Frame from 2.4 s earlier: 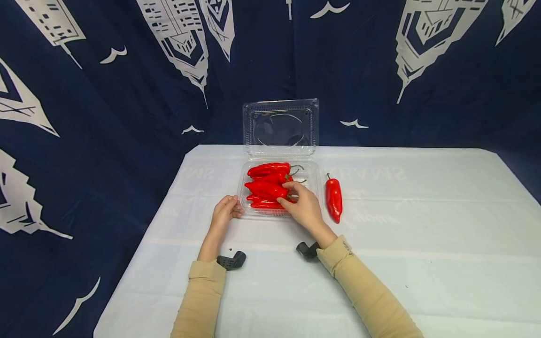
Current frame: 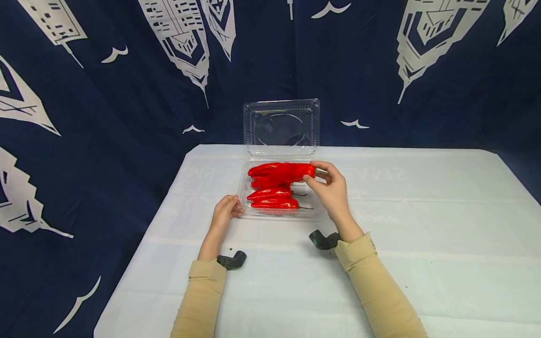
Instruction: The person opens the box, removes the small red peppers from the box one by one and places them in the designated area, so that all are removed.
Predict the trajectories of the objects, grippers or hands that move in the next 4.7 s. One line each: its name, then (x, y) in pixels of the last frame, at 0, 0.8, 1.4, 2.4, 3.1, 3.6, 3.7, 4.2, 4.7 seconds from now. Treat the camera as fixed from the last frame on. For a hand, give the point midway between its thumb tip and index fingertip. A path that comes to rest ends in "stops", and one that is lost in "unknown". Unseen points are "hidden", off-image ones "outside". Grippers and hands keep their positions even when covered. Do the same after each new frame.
small red pepper: (293, 172) (313, 166) (327, 169) (349, 173) (354, 177) (354, 181) (354, 182) (353, 187) (352, 192)
right hand: (314, 170) (335, 160) (348, 157) (365, 153) (366, 155) (363, 159) (363, 160) (361, 164) (359, 167)

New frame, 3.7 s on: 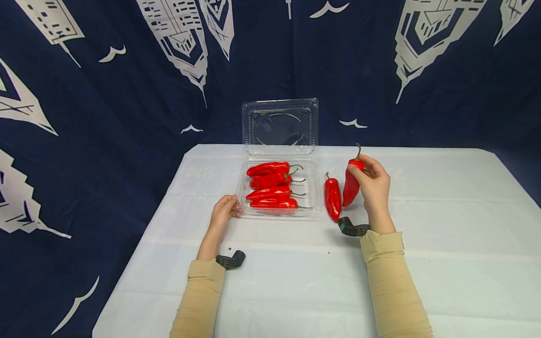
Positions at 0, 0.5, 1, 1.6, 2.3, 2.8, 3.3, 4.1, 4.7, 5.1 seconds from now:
small red pepper: (353, 181) (351, 187) (350, 192) (349, 194) (348, 197) stops
right hand: (361, 160) (359, 163) (357, 166) (356, 172) (356, 176) (355, 179) (355, 180) (358, 180) (363, 167) (359, 164)

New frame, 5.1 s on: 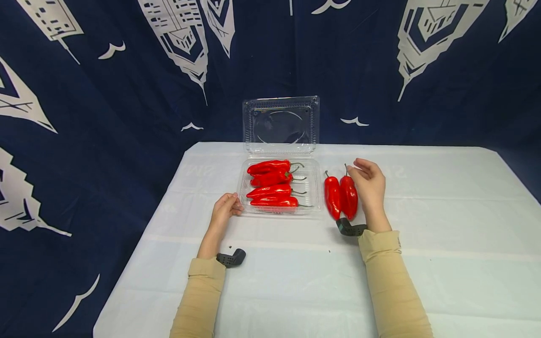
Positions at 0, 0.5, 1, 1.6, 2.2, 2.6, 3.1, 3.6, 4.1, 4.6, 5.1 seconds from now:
right hand: (360, 162) (348, 162) (329, 165) (309, 172) (297, 177) (294, 177) (291, 175) (289, 174) stops

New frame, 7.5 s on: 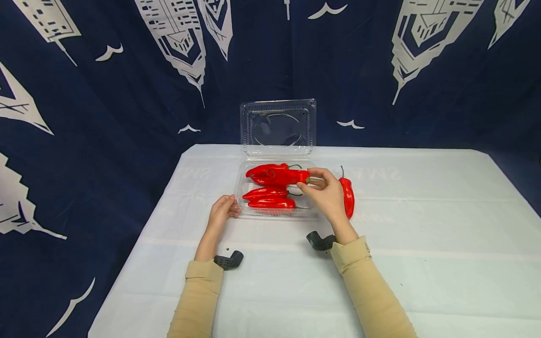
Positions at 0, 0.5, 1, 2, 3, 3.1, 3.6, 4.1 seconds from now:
small red pepper: (288, 177) (303, 169) (315, 168) (351, 174) (372, 183) (372, 184) (370, 191) (367, 190)
right hand: (309, 177) (324, 170) (338, 165) (371, 158) (389, 161) (389, 162) (383, 168) (382, 171)

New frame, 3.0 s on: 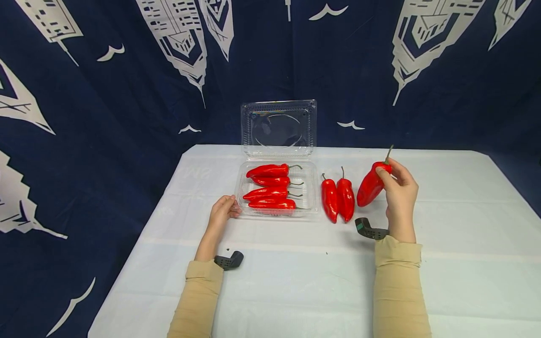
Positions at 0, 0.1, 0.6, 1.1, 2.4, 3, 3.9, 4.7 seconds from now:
small red pepper: (372, 184) (372, 185) (370, 192) (367, 191) (362, 198) stops
right hand: (390, 162) (389, 163) (383, 169) (382, 172) (374, 180) (373, 183) (377, 176) (342, 169)

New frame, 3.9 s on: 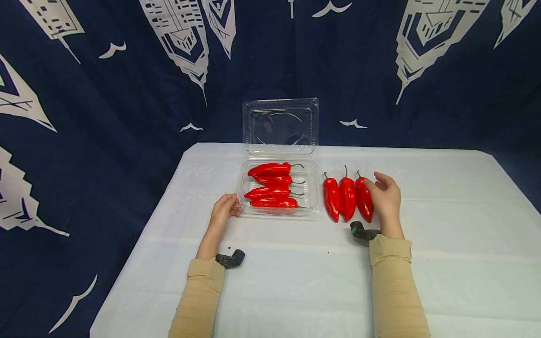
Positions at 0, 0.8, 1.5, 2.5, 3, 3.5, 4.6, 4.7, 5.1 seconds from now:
right hand: (379, 175) (344, 168) (308, 178) (288, 186) stops

